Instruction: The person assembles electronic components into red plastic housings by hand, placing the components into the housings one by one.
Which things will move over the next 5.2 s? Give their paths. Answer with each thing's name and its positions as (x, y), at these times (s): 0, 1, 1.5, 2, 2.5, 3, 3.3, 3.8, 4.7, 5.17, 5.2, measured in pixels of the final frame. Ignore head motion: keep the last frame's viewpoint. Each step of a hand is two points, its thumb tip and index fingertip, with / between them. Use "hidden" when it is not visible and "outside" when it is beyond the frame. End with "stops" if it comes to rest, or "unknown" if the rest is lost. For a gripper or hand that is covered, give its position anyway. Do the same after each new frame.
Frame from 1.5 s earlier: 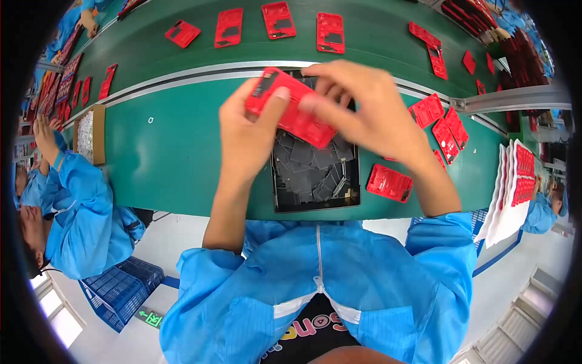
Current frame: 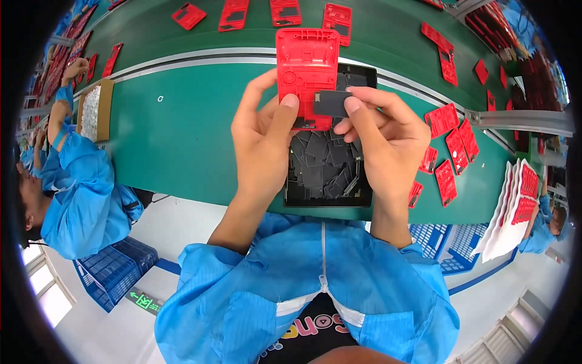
red plastic housing: (307, 77) (276, 89) (284, 79) (370, 29) (310, 20) stops
red plastic housing: (436, 37) (436, 37) (436, 37) (436, 37) (429, 29) (339, 88) (292, 105) (258, 114) (271, 106) (280, 114) (280, 114)
thin black rectangular plate: (332, 104) (299, 109) (299, 100) (381, 36) (326, 33) stops
thin black rectangular plate: hidden hidden hidden hidden hidden hidden hidden hidden (362, 98) (327, 112) (324, 111)
left hand: (293, 96)/(292, 71) (298, 107)/(290, 74) (308, 89)/(318, 74) (248, 84)/(249, 69) (239, 87)/(248, 74) (277, 90)/(289, 86) (274, 105)/(279, 98) (269, 121)/(263, 102) (271, 111)/(275, 88) (278, 122)/(277, 94) (278, 123)/(277, 94)
right hand: (350, 106)/(350, 93) (327, 121)/(327, 94) (316, 106)/(317, 111) (376, 34)/(383, 42) (421, 32)/(431, 12) (334, 101)/(343, 69) (336, 83)/(340, 76) (340, 81)/(339, 70) (367, 108)/(369, 88) (345, 113)/(342, 98) (343, 116)/(339, 101)

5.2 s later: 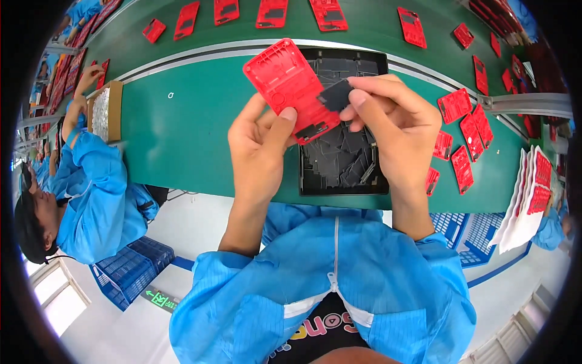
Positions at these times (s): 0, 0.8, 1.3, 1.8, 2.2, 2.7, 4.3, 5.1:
red plastic housing: (291, 92) (297, 91) (293, 90) (285, 82) (341, 20) stops
red plastic housing: (463, 35) (463, 35) (463, 35) (463, 35) (463, 35) (463, 35) (281, 78) (284, 65)
thin black rectangular plate: (336, 95) (329, 105) (322, 110) (328, 106) (291, 3) stops
thin black rectangular plate: hidden hidden hidden hidden hidden hidden (355, 69) (311, 84)
left hand: (290, 109)/(288, 82) (304, 116)/(296, 84) (300, 117)/(295, 88) (319, 85)/(319, 69) (280, 66)/(280, 55) (281, 66)/(290, 60) (271, 90)/(273, 81) (295, 94)/(289, 75)
right hand: (355, 98)/(350, 84) (344, 107)/(342, 92) (339, 120)/(338, 100) (328, 103)/(334, 102) (394, 14)/(402, 27) (449, 54)/(463, 55) (386, 94)/(370, 69) (342, 99)/(348, 80)

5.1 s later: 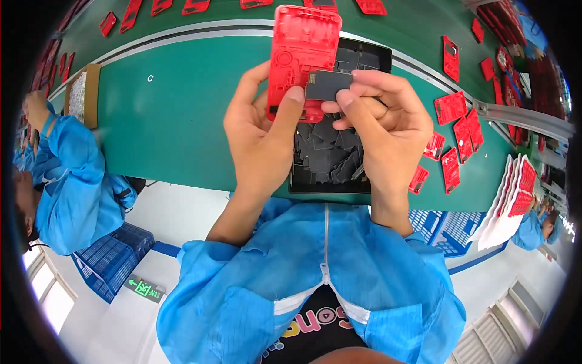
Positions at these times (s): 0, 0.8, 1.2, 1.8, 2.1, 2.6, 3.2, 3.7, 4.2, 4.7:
red plastic housing: (302, 62) (305, 62) (302, 57) (342, 46) (424, 19) (403, 15) stops
red plastic housing: (487, 68) (487, 68) (487, 68) (487, 68) (487, 68) (476, 51) (346, 111) (254, 86) (303, 80) (318, 78)
thin black rectangular plate: (328, 86) (320, 91) (312, 84) (329, 78) (435, 28) (407, 22) stops
thin black rectangular plate: hidden hidden hidden hidden hidden hidden hidden (354, 67) (360, 101) (329, 115)
left hand: (294, 86)/(287, 63) (286, 85)/(307, 53) (309, 84)/(313, 52) (328, 69)/(331, 49) (273, 46)/(267, 31) (191, 91)/(201, 78) (311, 90)/(317, 86) (226, 89)/(240, 79) (268, 81)/(286, 70) (301, 92)/(292, 76)
right hand: (348, 97)/(357, 77) (333, 103)/(338, 86) (322, 112)/(326, 85) (338, 91)/(340, 87) (416, 26)/(417, 32) (463, 45)/(473, 47) (371, 127)/(348, 86) (362, 64)/(360, 63) (367, 114)/(373, 99) (334, 130)/(343, 117)

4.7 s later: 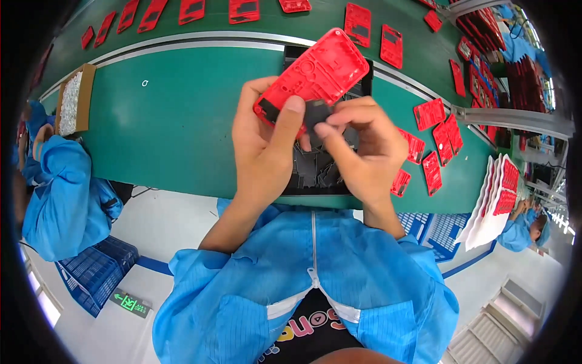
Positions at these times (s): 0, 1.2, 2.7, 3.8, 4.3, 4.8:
red plastic housing: (311, 82) (297, 73) (323, 83) (319, 98) (317, 99) (281, 115)
thin black rectangular plate: (317, 118) (320, 102) (340, 110) (339, 120) (334, 125) (309, 138)
left hand: (294, 96)/(285, 83) (288, 101)/(291, 74) (320, 115)/(320, 89) (310, 119)/(312, 91) (310, 120)/(314, 93) (313, 124)/(306, 96)
right hand: (322, 132)/(330, 119) (339, 107)/(341, 94) (343, 114)/(351, 93) (345, 126)/(357, 102) (340, 129)/(351, 107) (321, 133)/(326, 114)

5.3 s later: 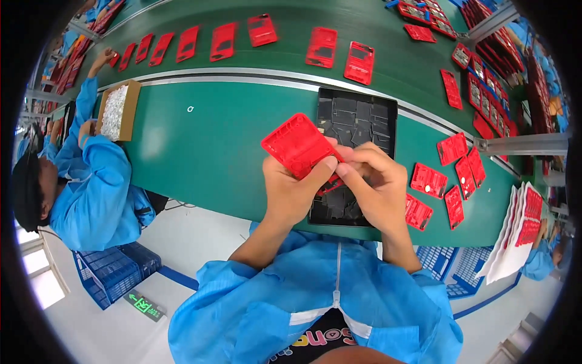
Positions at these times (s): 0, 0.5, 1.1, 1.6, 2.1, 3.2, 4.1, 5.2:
red plastic housing: (302, 152) (295, 143) (374, 65) stops
red plastic housing: (419, 33) (419, 33) (419, 33) (372, 13) (279, 103) (307, 133) (315, 149) (309, 150)
thin black rectangular plate: (331, 173) (320, 168) (377, 71) stops
thin black rectangular plate: hidden hidden hidden hidden hidden (375, 139) (346, 161) (329, 166)
left hand: (328, 159)/(327, 139) (316, 150)/(315, 129) (271, 151)/(272, 138) (307, 142)/(299, 123) (304, 108)/(296, 84) (294, 139)/(292, 122) (307, 158)/(292, 143) (319, 161)/(297, 136)
right hand: (341, 168)/(341, 160) (329, 161)/(336, 162) (404, 41)/(419, 36) (416, 19)/(418, 24) (395, 121)/(384, 115) (375, 151)/(380, 138) (360, 173)/(352, 163) (351, 173)/(357, 156)

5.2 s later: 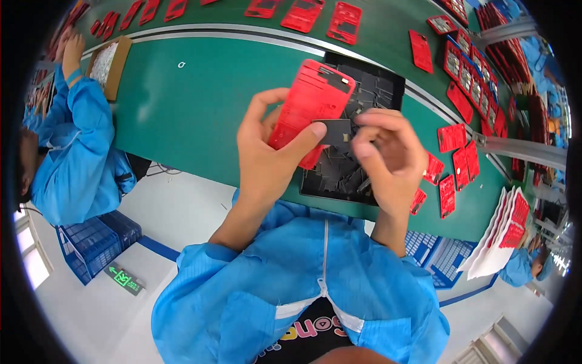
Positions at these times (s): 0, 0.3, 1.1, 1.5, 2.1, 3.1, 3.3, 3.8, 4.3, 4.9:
red plastic housing: (311, 113) (323, 114) (308, 111) (308, 104) (316, 106) (304, 108) (295, 118) (305, 125) (314, 116) (315, 86)
thin black rectangular plate: (332, 132) (389, 139) (341, 126) (329, 125) (337, 126) (327, 129) (324, 142) (325, 153) (341, 141) (334, 113)
left hand: (323, 125)/(300, 96) (318, 129)/(307, 93) (306, 113)/(301, 86) (304, 111)/(296, 83) (312, 112)/(305, 84) (325, 120)/(309, 90) (324, 126)/(305, 87) (330, 129)/(316, 98) (342, 134)/(329, 90) (337, 93)/(329, 70)
right hand: (356, 142)/(365, 124) (386, 143)/(400, 135) (352, 133)/(351, 112) (348, 130)/(348, 115) (351, 132)/(355, 119) (338, 140)/(345, 120) (333, 145)/(340, 126) (335, 146)/(335, 138) (346, 146)/(350, 135) (353, 105)/(355, 100)

